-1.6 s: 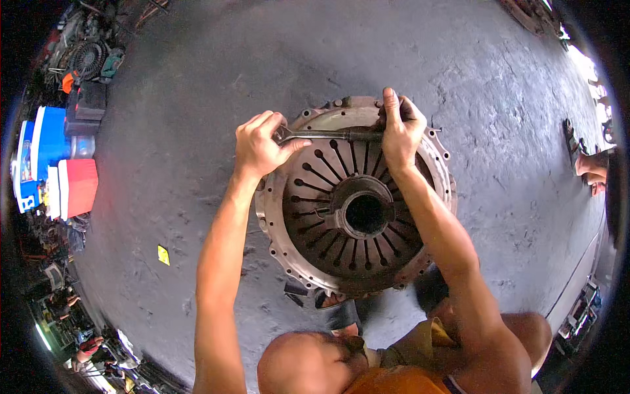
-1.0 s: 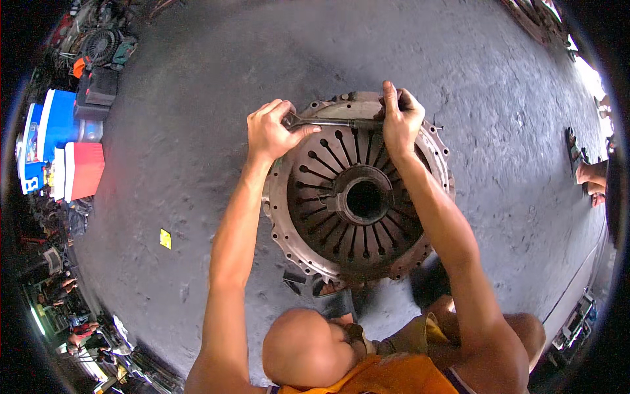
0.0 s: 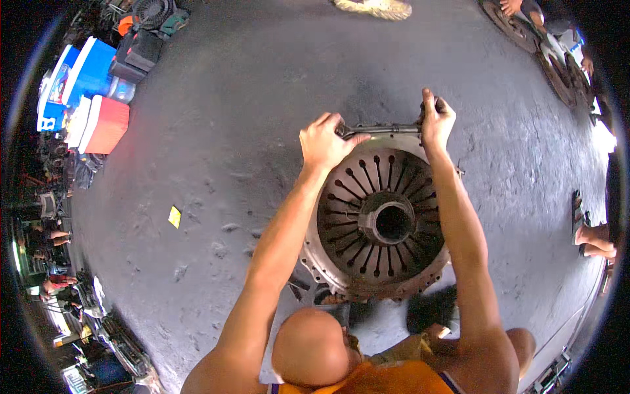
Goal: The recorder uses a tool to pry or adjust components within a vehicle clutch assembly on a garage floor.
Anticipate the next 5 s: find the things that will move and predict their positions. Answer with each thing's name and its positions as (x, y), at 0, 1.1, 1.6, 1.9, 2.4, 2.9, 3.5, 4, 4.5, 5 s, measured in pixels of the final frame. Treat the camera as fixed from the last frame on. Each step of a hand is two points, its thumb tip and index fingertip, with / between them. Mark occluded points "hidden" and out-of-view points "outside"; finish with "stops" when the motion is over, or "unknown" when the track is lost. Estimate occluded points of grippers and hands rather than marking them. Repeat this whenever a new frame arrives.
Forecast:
steel ratchet wrench: (386, 129) (384, 155) (387, 145) (377, 105) (376, 103) (329, 95) (315, 110) (307, 142) (298, 180) hidden
left hand: (369, 138)/(338, 127) (357, 157)/(340, 135) (362, 150)/(342, 128) (358, 124)/(334, 127) (356, 123)/(345, 129) (337, 110)/(334, 125) (326, 109)/(323, 121) (319, 163)/(312, 147) (247, 178)/(248, 176) (344, 143)/(322, 128)
right hand: (426, 91)/(426, 109) (408, 146)/(410, 142) (422, 118)/(425, 133) (401, 51)/(404, 69) (406, 77)/(410, 77) (310, 61)/(327, 44) (277, 77)/(279, 64) (234, 147)/(239, 130) (272, 222)/(276, 219) (316, 253)/(312, 243)

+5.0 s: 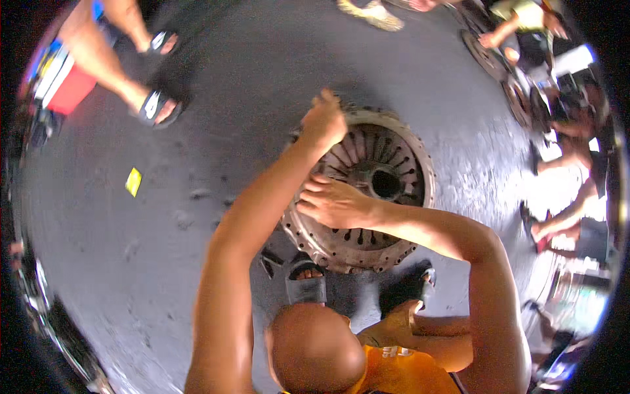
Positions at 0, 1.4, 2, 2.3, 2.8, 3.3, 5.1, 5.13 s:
steel ratchet wrench: hidden (277, 123) (279, 105) (280, 97) (276, 123) (272, 149) (308, 110) (308, 110)
left hand: (339, 116)/(321, 99) (331, 109)/(320, 102) (327, 112)/(327, 103) (331, 100)/(319, 93) (326, 113)/(327, 106) (324, 93)/(302, 96) (321, 92)/(310, 93) (310, 94)/(302, 100)
right hand: (308, 212)/(305, 203) (418, 148)/(428, 146) stops

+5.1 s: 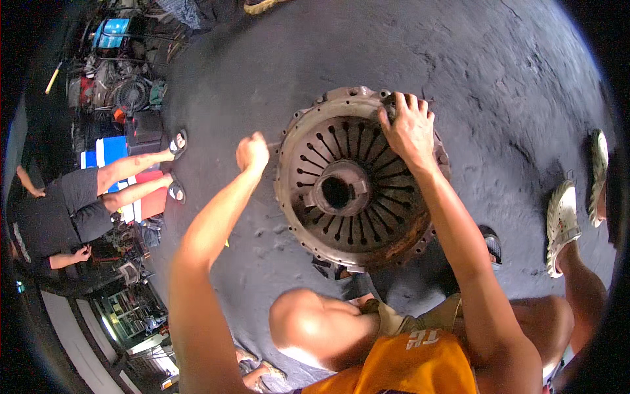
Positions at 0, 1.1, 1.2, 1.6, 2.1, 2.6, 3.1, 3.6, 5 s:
steel ratchet wrench: (270, 147) hidden hidden (249, 201) hidden hidden hidden hidden hidden
left hand: (258, 137)/(261, 144) (271, 138)/(265, 141) (271, 142)/(266, 140) (269, 129)/(262, 133) (263, 133)/(261, 137) (273, 143)/(268, 141) (272, 145)/(267, 144) (268, 132)/(262, 136) (261, 136)/(262, 148)

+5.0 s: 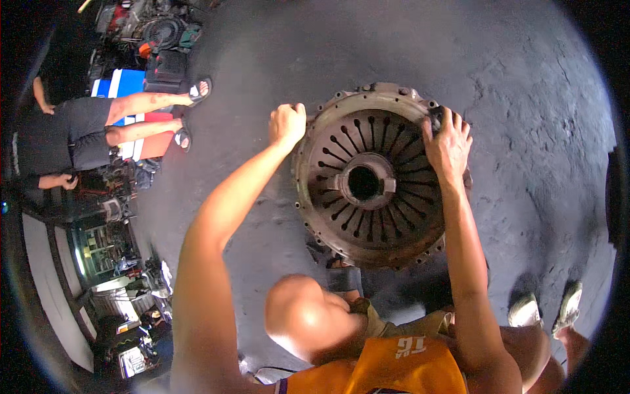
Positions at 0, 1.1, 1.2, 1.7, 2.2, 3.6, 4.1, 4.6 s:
steel ratchet wrench: hidden (283, 134) (282, 152) (297, 148) (271, 183) (280, 95) (292, 141) (286, 115)
left hand: (295, 105)/(292, 116) (291, 101)/(296, 94) (291, 127)/(293, 130) (298, 145)/(296, 138) (272, 175)/(272, 180) (268, 99)/(262, 89) (282, 158)/(276, 154) (322, 131)/(315, 117)
right hand: (429, 120)/(447, 108) (296, 117)/(304, 112) (300, 119)/(307, 114) (327, 106)/(329, 99) (328, 108)/(334, 97) (308, 110)/(316, 95) (313, 118)/(299, 107) (309, 113)/(303, 98)

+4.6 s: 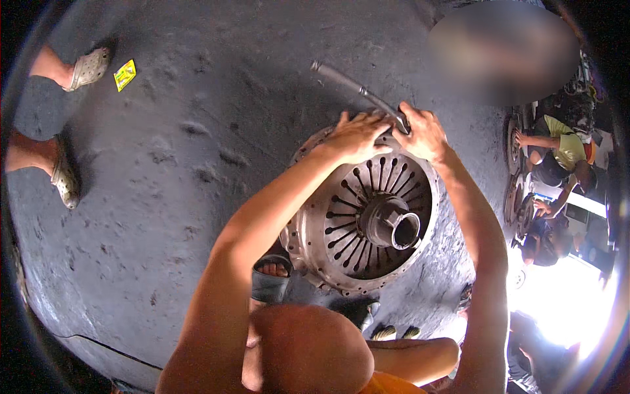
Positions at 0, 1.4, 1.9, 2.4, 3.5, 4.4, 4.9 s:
steel ratchet wrench: (362, 91) (393, 72) (374, 75) (372, 72) (411, 94) (398, 89) (393, 78)
left hand: (386, 148)/(382, 125) (399, 139)/(393, 133) (391, 134)/(392, 129) (385, 134)/(385, 132) (387, 134)/(386, 130) (378, 124)/(379, 119) (377, 125)/(380, 120)
right hand: (397, 126)/(405, 110) (394, 121)/(409, 114) (392, 127)/(408, 118) (389, 121)/(408, 113) (404, 94)/(411, 104) (393, 91)/(400, 101) (392, 93)/(399, 102)

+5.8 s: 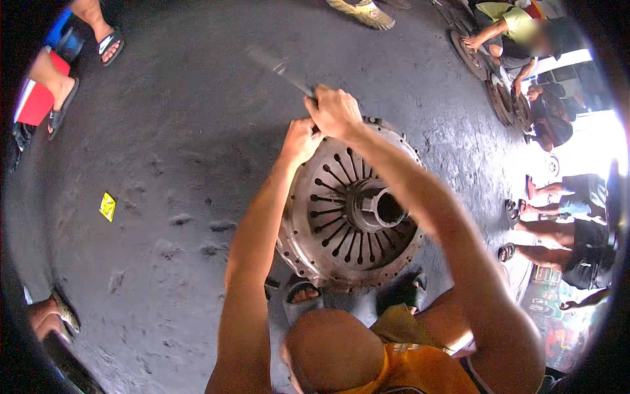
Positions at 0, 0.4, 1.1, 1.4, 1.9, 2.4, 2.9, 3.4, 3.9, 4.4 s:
steel ratchet wrench: (296, 85) (312, 89) (290, 115) (307, 74) (294, 80) (296, 102) (298, 126) (292, 104) (287, 124) (293, 105)
left hand: (326, 128)/(325, 125) (320, 133)/(319, 128) (342, 127)/(333, 125) stops
right hand: (313, 99)/(323, 101) (305, 96)/(319, 98) (317, 114)/(323, 98) (321, 93)/(333, 88) (321, 97)/(331, 90) (319, 100)/(332, 91) (314, 115)/(316, 98) (321, 105)/(325, 88) (313, 113)/(318, 97) (318, 106)/(325, 88)

